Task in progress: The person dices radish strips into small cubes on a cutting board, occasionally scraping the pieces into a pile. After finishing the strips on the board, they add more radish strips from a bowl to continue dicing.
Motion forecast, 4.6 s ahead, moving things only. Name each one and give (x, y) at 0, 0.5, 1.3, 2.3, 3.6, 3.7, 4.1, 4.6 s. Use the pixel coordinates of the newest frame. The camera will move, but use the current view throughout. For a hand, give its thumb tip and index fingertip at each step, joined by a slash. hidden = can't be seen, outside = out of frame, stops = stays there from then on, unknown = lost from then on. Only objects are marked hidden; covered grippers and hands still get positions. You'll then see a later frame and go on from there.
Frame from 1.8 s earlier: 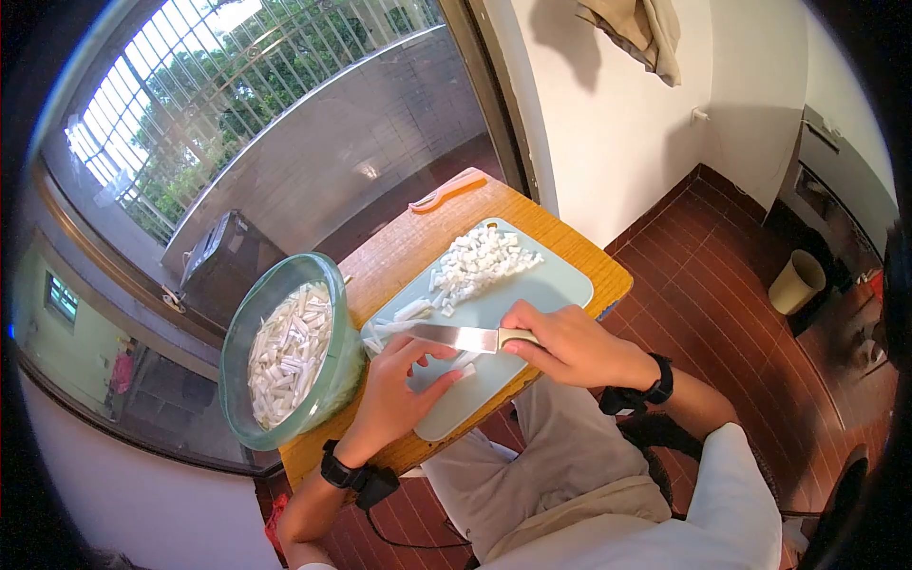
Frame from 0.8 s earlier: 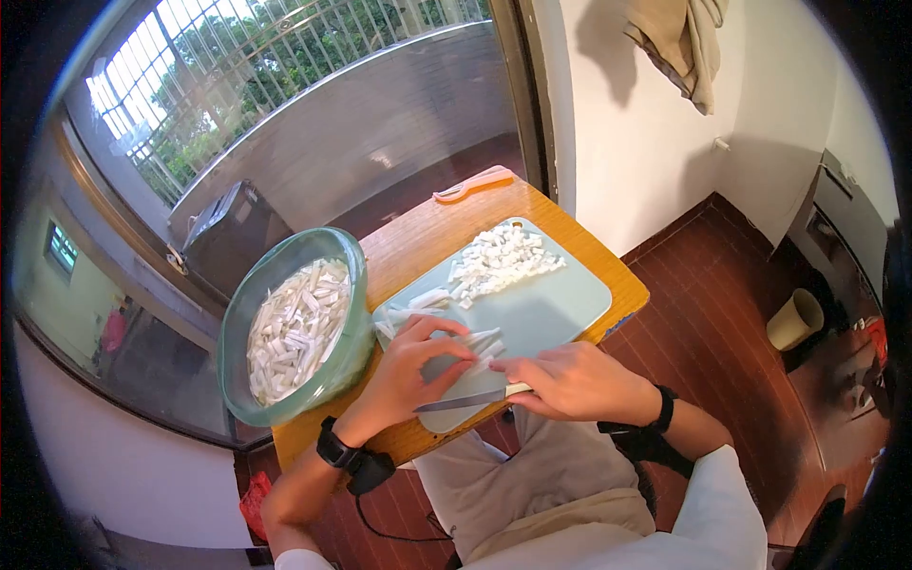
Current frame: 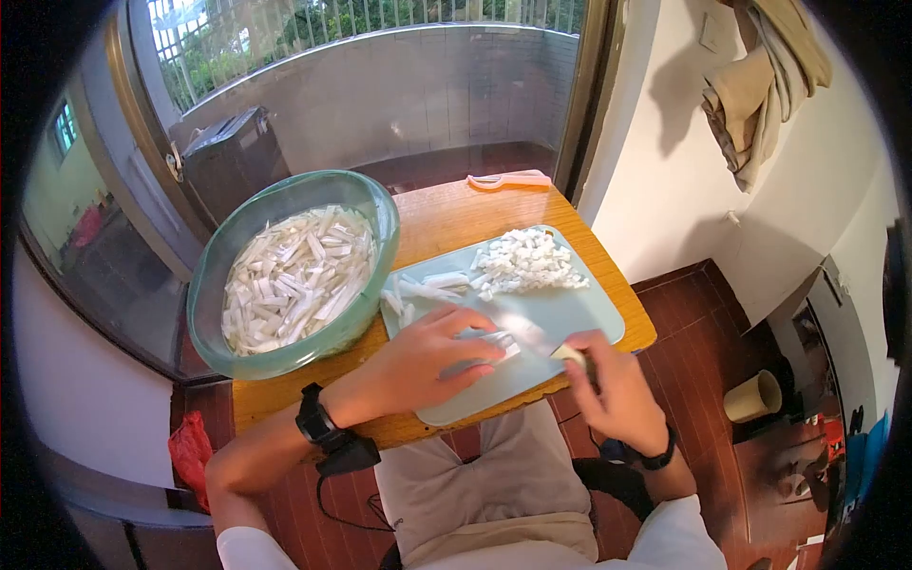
small knife with pale handle: (550, 346) (533, 360) (518, 349) (524, 356) (519, 357) (514, 351) (523, 356) (513, 358)
left hand: (483, 364)/(496, 352) (484, 380)/(499, 357) (484, 388)/(495, 362) stops
right hand: (555, 375)/(559, 354) (551, 391)/(550, 363) (536, 389)/(531, 350) (540, 388)/(536, 363) (535, 386)/(532, 361) (532, 382)/(528, 356) (538, 380)/(540, 362) (530, 388)/(525, 357)

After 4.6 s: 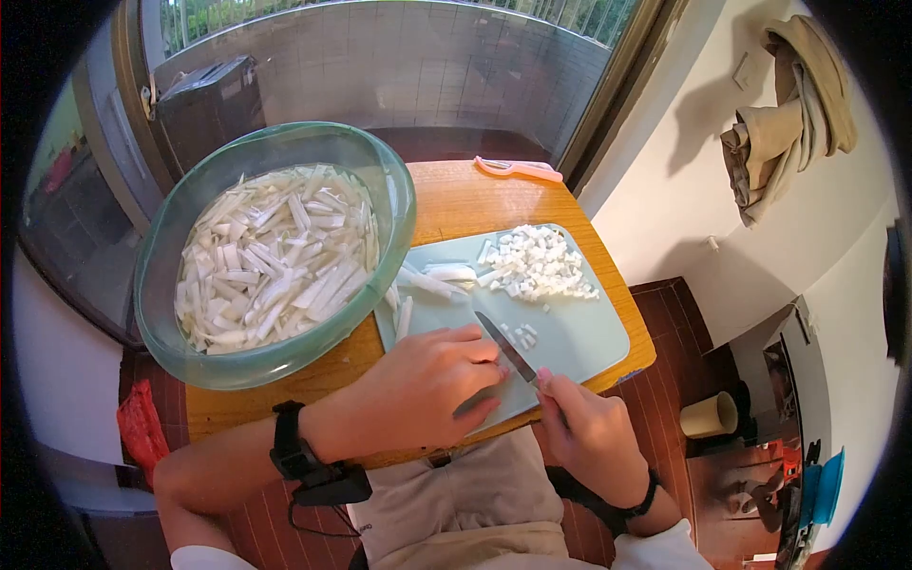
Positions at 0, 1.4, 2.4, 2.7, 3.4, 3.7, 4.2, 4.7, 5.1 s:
small knife with pale handle: (526, 372) (516, 354) (509, 366) (522, 359) (512, 374) (500, 358) (514, 378) (504, 365) (511, 373)
right hand: (541, 405)/(540, 372) (529, 381)/(534, 360) (528, 402)/(524, 375) (534, 389)/(540, 361) (533, 410)/(530, 382) (524, 400)/(518, 358) (540, 420)/(533, 378) (525, 412)/(521, 365) (535, 417)/(533, 370)

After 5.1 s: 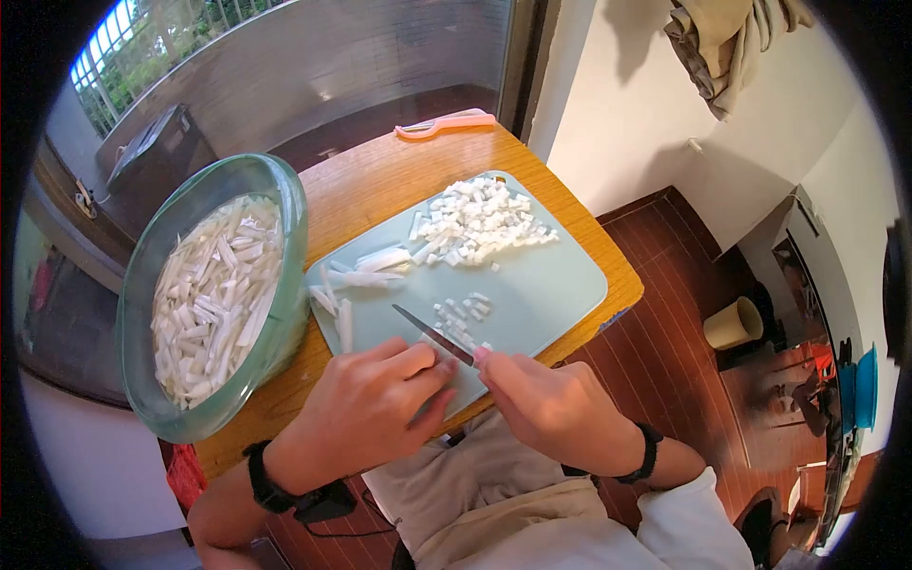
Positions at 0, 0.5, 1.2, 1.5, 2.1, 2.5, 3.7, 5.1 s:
small knife with pale handle: (460, 353) (458, 354) (451, 346) (452, 346) (454, 352) (453, 352) (457, 360) (453, 385)
left hand: (438, 397)/(451, 373) (437, 396)/(450, 371) (440, 395)/(446, 368) (436, 398)/(448, 372) (436, 398)/(449, 374) (438, 399)/(446, 380) (452, 444)/(416, 458) (430, 432)/(401, 420)
right hand: (502, 394)/(482, 347) (501, 396)/(480, 353) (493, 391)/(474, 354) (493, 385)/(472, 340) (501, 392)/(479, 350) (498, 396)/(476, 355) (495, 405)/(478, 356) (495, 417)/(476, 379)

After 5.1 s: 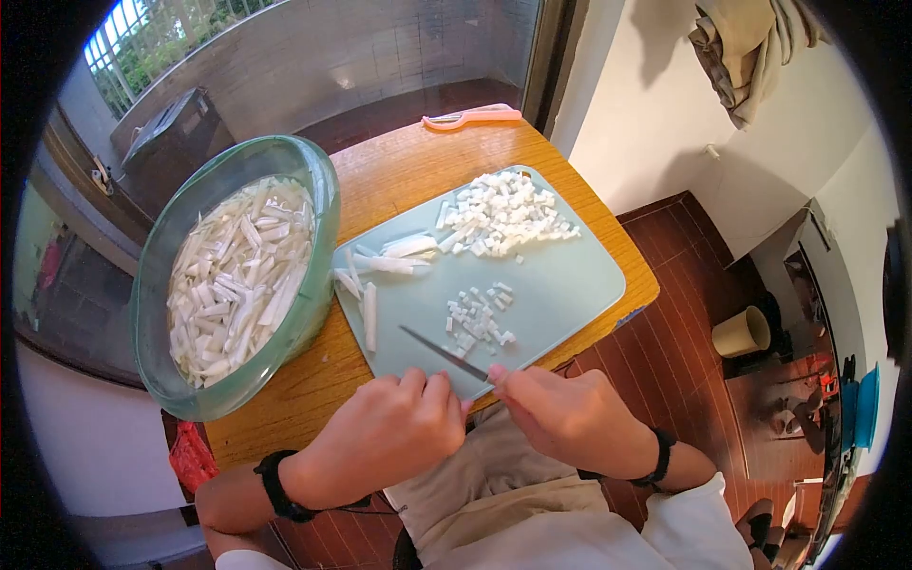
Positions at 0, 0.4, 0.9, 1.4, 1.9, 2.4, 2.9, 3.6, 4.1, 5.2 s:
small knife with pale handle: (475, 372) (502, 333) (536, 278) (542, 265) (574, 273) (600, 281) (607, 284) (605, 285) (615, 277) (606, 262)
small batch of radish cubes: (480, 318) (485, 301) (513, 254) (509, 246) stops
long white radish strip: (370, 316) (370, 316) (370, 316) (370, 316) (369, 300) (487, 358) stops
handful of thick white radish strips: (400, 255) (400, 255) (400, 255) (400, 255) (400, 255) (427, 273) (456, 294) (452, 299) stops
left hand: (448, 417)/(420, 405) (454, 416)/(418, 409) (458, 415)/(421, 413) (462, 407)/(424, 415) (384, 344)/(368, 332) (397, 276)/(430, 218) (449, 314)/(462, 283) (445, 293)/(456, 282) (280, 271)/(288, 252) (458, 258)/(442, 246)
right hand: (513, 406)/(497, 367) (534, 360)/(521, 330) (561, 292)/(562, 278) (568, 270)/(581, 259) (598, 282)/(607, 271) (621, 293)/(633, 280) (625, 295)/(635, 286) (626, 295)/(637, 288) (633, 286)/(644, 274) (629, 276)/(634, 256)

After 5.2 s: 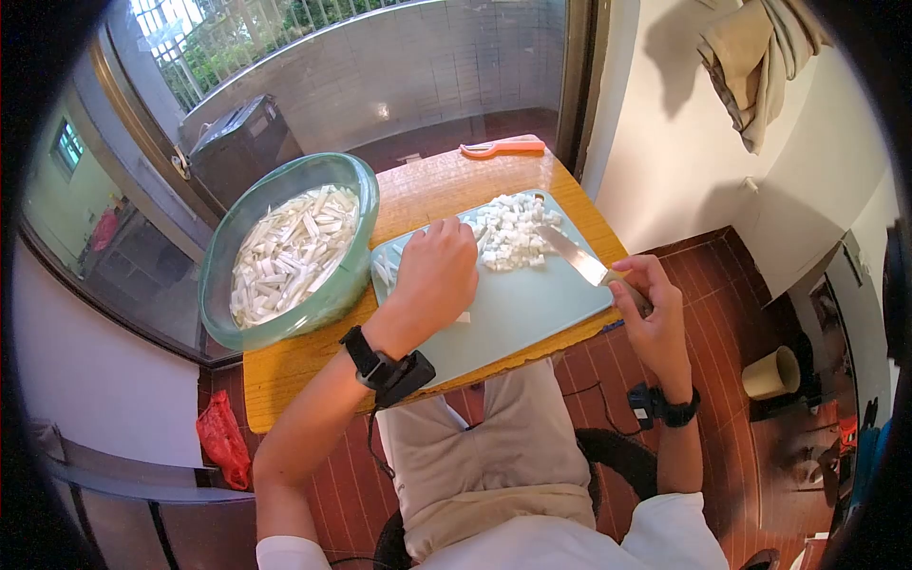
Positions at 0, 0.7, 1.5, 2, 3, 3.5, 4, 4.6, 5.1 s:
small knife with pale handle: (593, 271) (596, 269) (583, 276) (579, 279) stops
long white radish strip: (459, 318) (459, 318) (457, 321) (468, 317) (501, 325) stops
handful of thick white radish strips: (450, 289) (450, 289) (450, 289) (457, 289) (491, 302) (493, 305) (499, 306) (498, 305) (491, 310)
thin white radish strip: hidden (454, 253) (461, 316) (461, 315) (495, 321) (495, 322) (500, 326) (500, 322) (489, 330)
left hand: (470, 261)/(458, 250) (436, 254)/(440, 248) (437, 336)/(454, 319) (441, 333)/(443, 313) (487, 338)/(489, 308) (485, 345)/(510, 307) (488, 348)/(489, 336) (490, 339)/(488, 334) (485, 343)/(494, 311)
right hand: (613, 284)/(619, 267) (615, 284)/(623, 265) (603, 290)/(609, 278) (598, 291)/(603, 281) (595, 293)/(602, 283) (593, 292)/(599, 283) (590, 292)/(597, 286) stops

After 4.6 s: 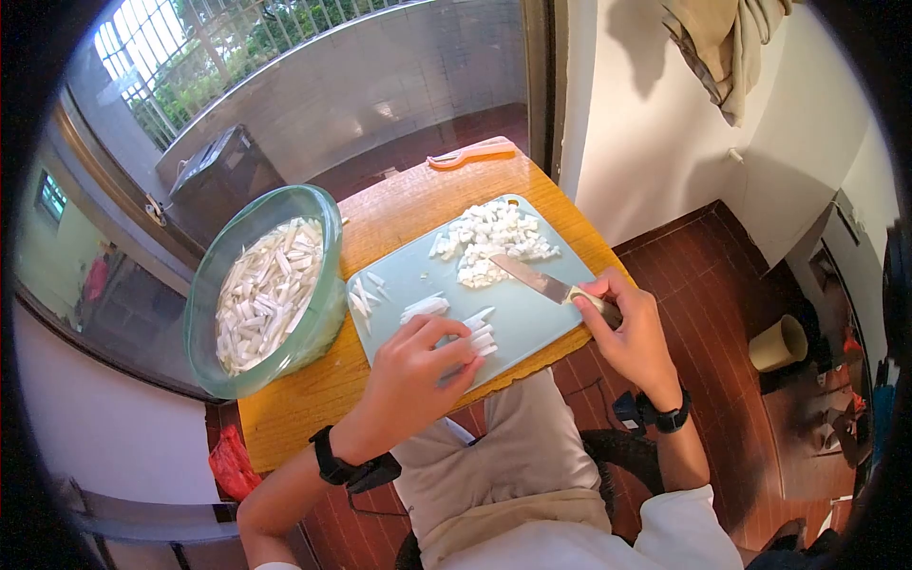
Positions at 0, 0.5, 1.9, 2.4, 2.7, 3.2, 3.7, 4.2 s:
small knife with pale handle: (557, 291) (556, 290) (473, 294) (505, 291) (522, 359) (531, 358) (577, 344) (543, 339)
left hand: (473, 362)/(470, 358) (468, 368)/(472, 335) (447, 375)/(445, 358) (455, 372)/(468, 338) (454, 370)/(469, 337) (457, 374)/(468, 351) (462, 364)/(465, 351) (453, 355)/(475, 341)
right hand: (578, 300)/(586, 294) (579, 300)/(588, 296) (496, 313)/(505, 294) (528, 313)/(534, 292) (540, 397)/(541, 351) (540, 398)/(541, 365) (608, 341)/(596, 327) (571, 335)/(552, 328)

